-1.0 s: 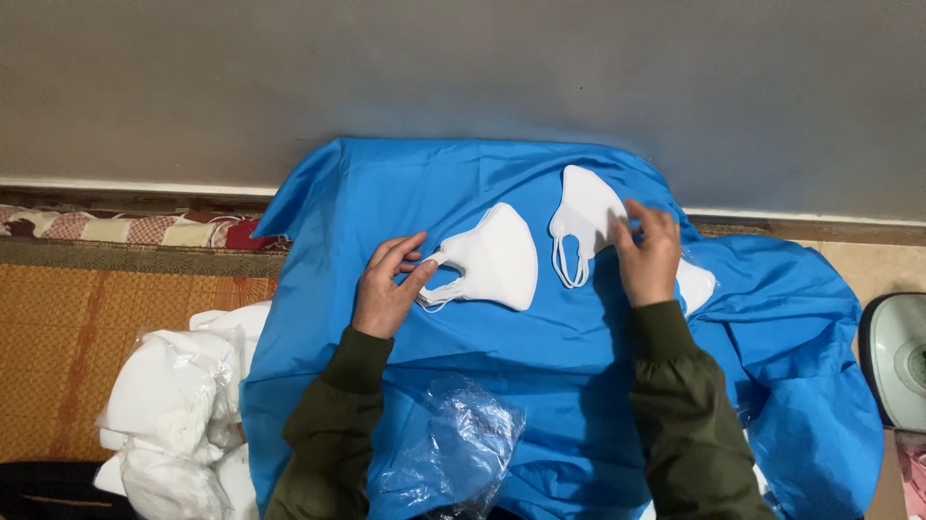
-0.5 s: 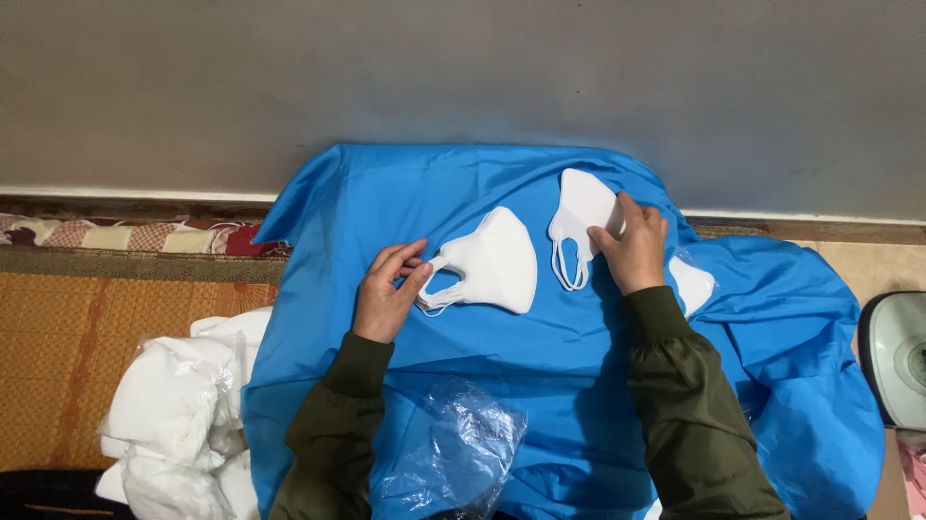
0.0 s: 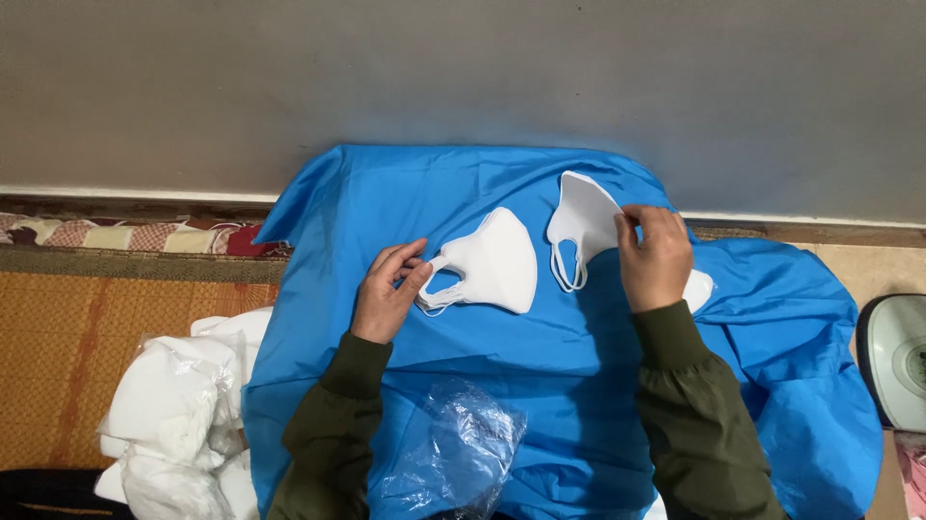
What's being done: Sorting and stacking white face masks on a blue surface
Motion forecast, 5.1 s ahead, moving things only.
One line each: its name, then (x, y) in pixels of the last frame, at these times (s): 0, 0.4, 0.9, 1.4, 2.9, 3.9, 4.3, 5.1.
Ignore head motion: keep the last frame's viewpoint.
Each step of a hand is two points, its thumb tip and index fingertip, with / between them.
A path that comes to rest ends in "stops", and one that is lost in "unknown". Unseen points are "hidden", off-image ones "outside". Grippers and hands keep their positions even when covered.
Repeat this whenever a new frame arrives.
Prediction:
white face mask: (589, 217) (529, 247) (518, 257) (503, 265) (495, 262) hidden hidden hidden
white face mask: hidden (591, 211) (591, 211) (591, 211) (588, 216) (516, 260) (503, 265) (491, 262)
left hand: (429, 266)/(423, 241) (488, 291)/(453, 210) (446, 264)/(447, 230) (439, 266)/(446, 244) (429, 276)/(417, 241) (458, 269)/(452, 229) (443, 263)/(445, 239) (437, 284)/(439, 247)
right hand: (623, 214)/(624, 215) (582, 247)/(583, 231) (556, 273)/(569, 233) (545, 277)/(552, 244) (602, 238)/(636, 194) (556, 283)/(570, 236) (544, 281)/(552, 245) (534, 281)/(527, 254)

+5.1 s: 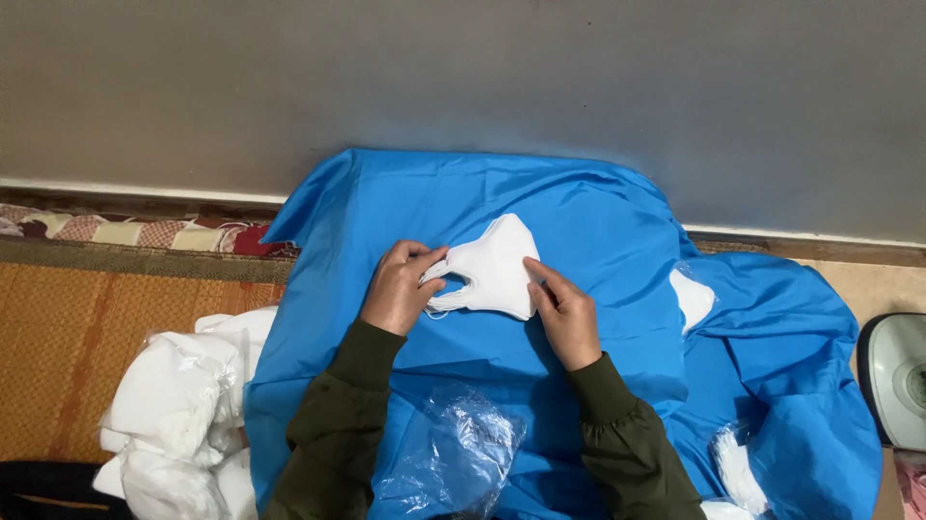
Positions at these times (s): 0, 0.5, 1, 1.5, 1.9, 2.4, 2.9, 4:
stack of white face masks: (493, 270) (496, 269) (499, 273) (502, 306) (496, 312) (498, 312) (492, 312) (484, 315)
left hand: (441, 287)/(444, 251) (471, 286)/(442, 232) (510, 272)/(490, 236) (513, 328)/(508, 280) (512, 331)/(502, 291) (513, 329)/(500, 295) (507, 334)/(494, 295) (500, 336)/(487, 297)
right hand: (537, 286)/(531, 260) (531, 274)/(557, 247) (513, 288)/(544, 251) (519, 328)/(550, 276) (509, 336)/(537, 277) (521, 335)/(560, 273) (508, 340)/(537, 276) (499, 350)/(525, 283)

